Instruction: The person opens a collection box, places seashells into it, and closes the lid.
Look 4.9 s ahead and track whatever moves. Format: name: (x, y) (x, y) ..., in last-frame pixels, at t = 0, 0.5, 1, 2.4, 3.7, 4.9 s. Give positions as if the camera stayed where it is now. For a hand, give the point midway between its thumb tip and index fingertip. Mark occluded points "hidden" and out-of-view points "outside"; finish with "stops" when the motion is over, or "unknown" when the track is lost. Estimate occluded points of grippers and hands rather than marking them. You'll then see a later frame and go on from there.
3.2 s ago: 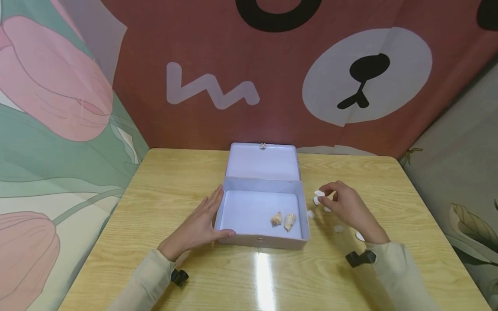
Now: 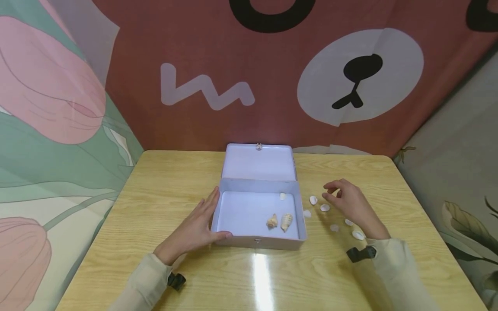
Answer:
small white seashell: (324, 207) (324, 207) (324, 207) (324, 207) (322, 191) (288, 189)
right hand: (326, 191) (328, 196) (327, 201) (325, 207) (322, 190) (291, 187)

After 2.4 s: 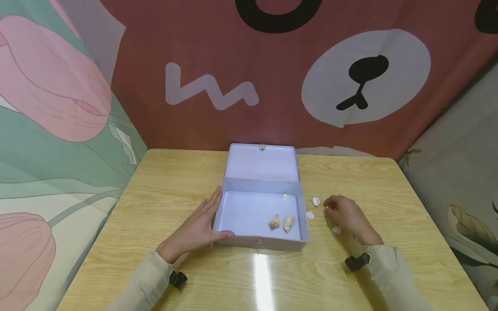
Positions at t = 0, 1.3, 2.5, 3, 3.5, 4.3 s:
small white seashell: (327, 208) (325, 193) (291, 190) (232, 206) stops
right hand: (327, 209) (325, 191) (294, 188) (290, 191) (303, 187) (336, 198)

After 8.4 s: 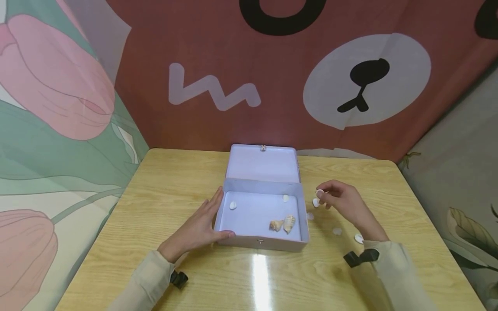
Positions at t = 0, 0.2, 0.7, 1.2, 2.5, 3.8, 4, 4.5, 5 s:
small white seashell: (320, 193) (313, 193) (302, 193) (272, 198) stops
white clam seashell: (359, 238) (359, 238) (359, 238) (359, 238) (359, 238) (357, 238) (356, 243) (355, 237) (354, 220)
right hand: (319, 192) (313, 192) (304, 193) (299, 194) (349, 204) (356, 236) (356, 237) (357, 233) (354, 218)

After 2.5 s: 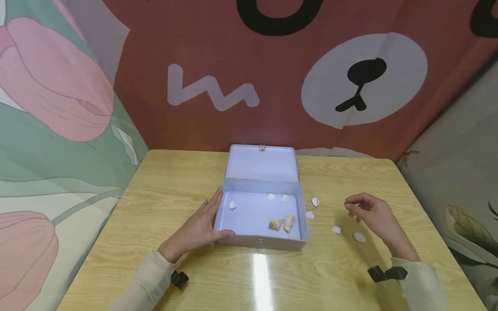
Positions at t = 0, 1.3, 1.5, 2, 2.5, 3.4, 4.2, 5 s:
white clam seashell: (360, 237) (357, 237) (355, 242) (355, 235) (354, 219) (336, 197) (320, 194) (306, 194)
right hand: (348, 203) (355, 234) (355, 235) (357, 231) (353, 216) (335, 195) (321, 192) (308, 193)

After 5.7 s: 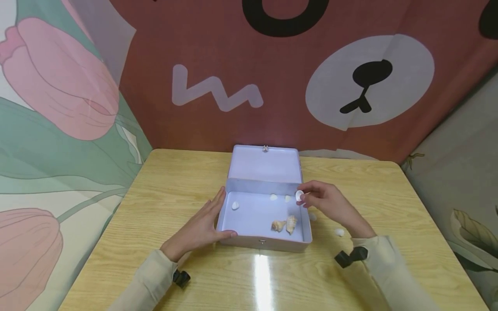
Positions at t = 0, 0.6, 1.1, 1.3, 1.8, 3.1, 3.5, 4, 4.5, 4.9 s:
white clam seashell: (300, 195) (297, 195) (283, 209) stops
right hand: (302, 194) (300, 192) (309, 189) (318, 189) (333, 200) (341, 225) (339, 229) (341, 233) (340, 230) (342, 223)

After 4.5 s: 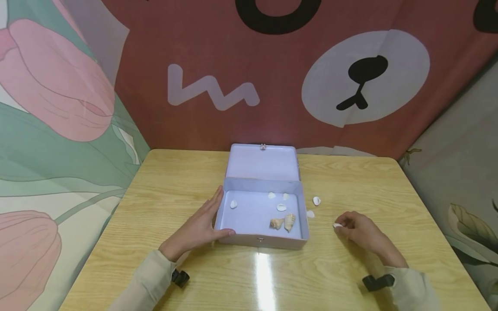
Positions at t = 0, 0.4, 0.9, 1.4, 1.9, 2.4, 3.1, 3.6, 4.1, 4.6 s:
white clam seashell: (338, 225) (338, 222) (341, 216) (339, 213) (332, 202) (319, 197) (301, 193) (293, 206) stops
right hand: (338, 227) (340, 220) (343, 215) (342, 210) (336, 199) (323, 193) (307, 191) (303, 191) (311, 189) (325, 186)

